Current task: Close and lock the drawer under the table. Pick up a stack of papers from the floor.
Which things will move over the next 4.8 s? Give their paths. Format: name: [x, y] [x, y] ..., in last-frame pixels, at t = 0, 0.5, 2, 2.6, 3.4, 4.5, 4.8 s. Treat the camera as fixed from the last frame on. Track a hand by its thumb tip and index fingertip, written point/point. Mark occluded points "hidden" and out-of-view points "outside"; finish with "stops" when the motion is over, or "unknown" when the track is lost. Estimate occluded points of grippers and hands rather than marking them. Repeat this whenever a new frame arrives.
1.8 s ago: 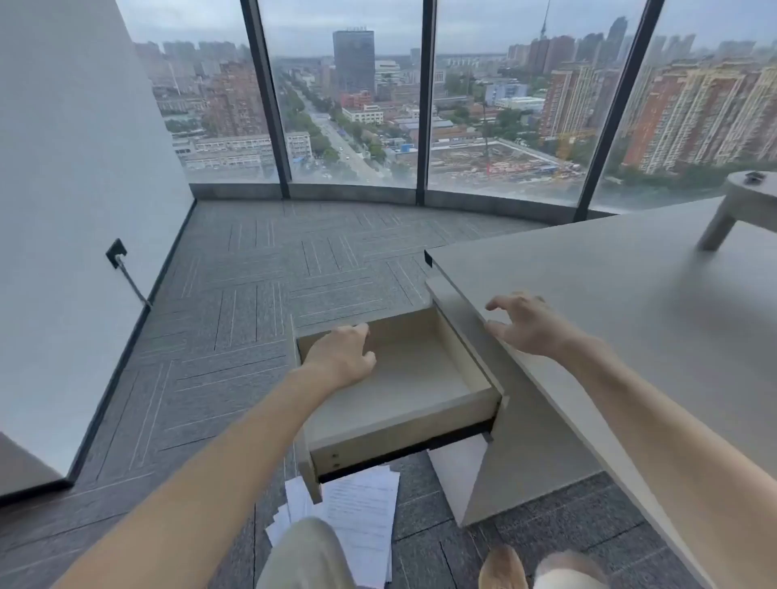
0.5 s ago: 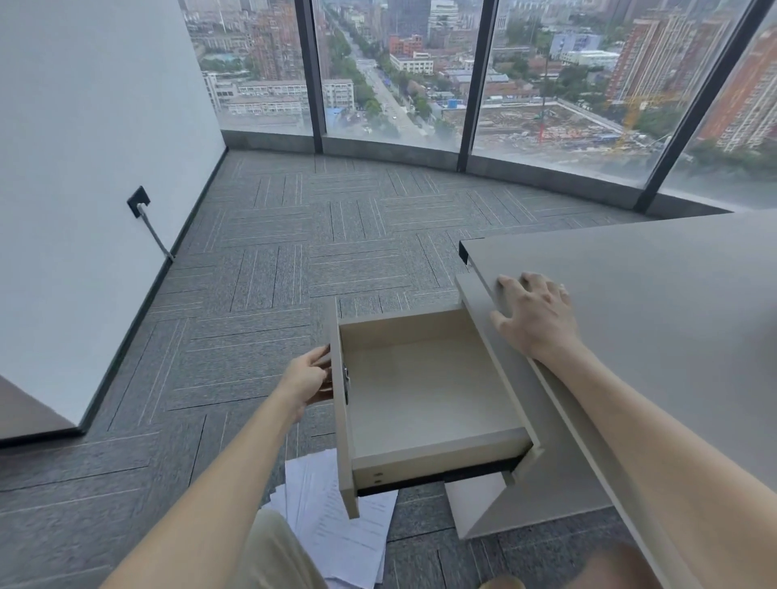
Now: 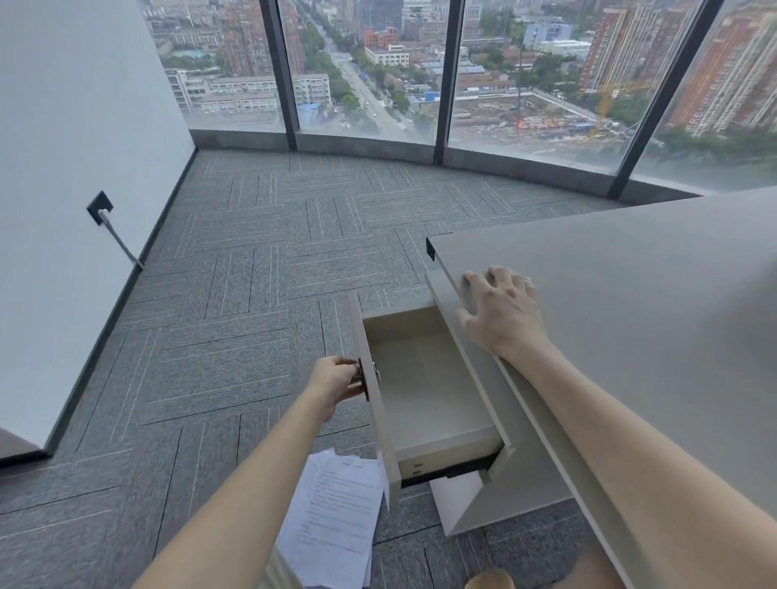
beige drawer with black handle: [422, 391] [443, 385] [459, 373] stops
small drawer key: [358, 374] [414, 361] [443, 350] [443, 349] hidden hidden hidden
left hand: [357, 374]/[366, 369] [412, 357]/[413, 365] [442, 355]/[442, 354] [434, 349]/[442, 366] [237, 436]/[235, 423] [242, 487]/[235, 488] [253, 520]/[250, 521]
right hand: [462, 310]/[468, 284] [459, 308]/[467, 280] [462, 307]/[468, 280] [462, 308]/[468, 280] [369, 399]/[381, 379] [307, 451]/[320, 442] [324, 482]/[336, 475]

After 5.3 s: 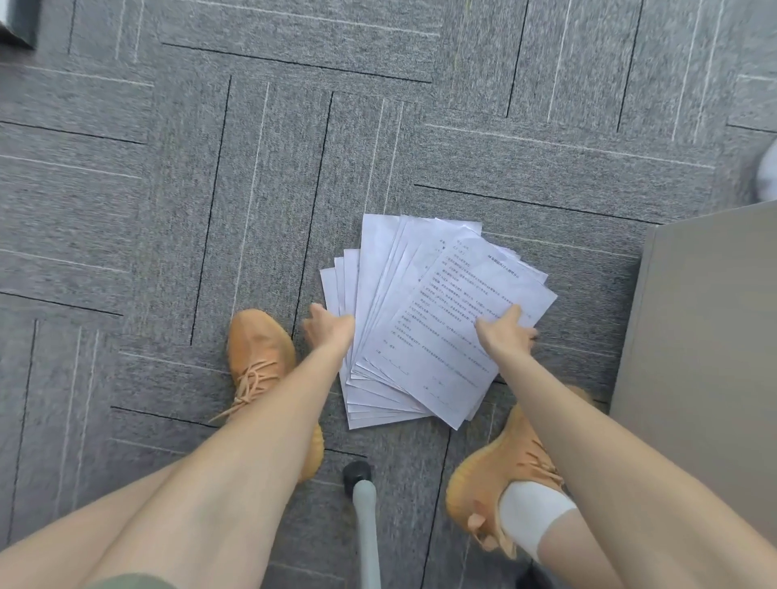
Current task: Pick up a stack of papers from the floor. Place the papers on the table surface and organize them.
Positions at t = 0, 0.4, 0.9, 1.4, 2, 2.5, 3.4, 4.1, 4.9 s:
stack of printed white papers: [431, 322] [433, 310] [431, 313] [427, 310] [425, 320] [444, 257] hidden hidden hidden
left hand: [344, 323]/[323, 312] [347, 307]/[347, 293] [351, 308]/[343, 301] [371, 289]/[371, 297] [382, 310]/[377, 292] [378, 260]/[383, 219] unknown
right hand: [482, 324]/[515, 308] [463, 308]/[495, 289] [499, 305]/[506, 299] [486, 311]/[482, 306] [479, 315]/[496, 318] [525, 280]/[529, 260] unknown

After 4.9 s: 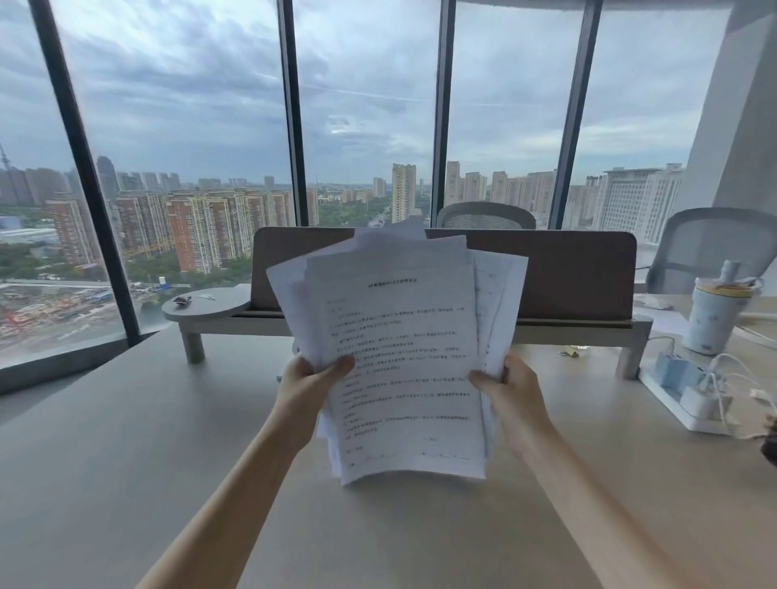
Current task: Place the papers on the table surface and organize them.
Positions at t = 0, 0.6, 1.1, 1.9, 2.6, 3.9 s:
stack of printed white papers: [401, 355] [417, 384] [429, 380] [409, 381] [349, 422] [137, 423]
left hand: [356, 367]/[350, 353] [367, 382]/[363, 365] [379, 353]/[380, 346] [378, 411]/[380, 411] [300, 421]/[313, 438] [76, 426]/[79, 426]
right hand: [472, 378]/[471, 360] [463, 374]/[475, 345] [472, 335]/[490, 310] [459, 390]/[457, 373] [399, 407]/[393, 396] [205, 412]/[193, 414]

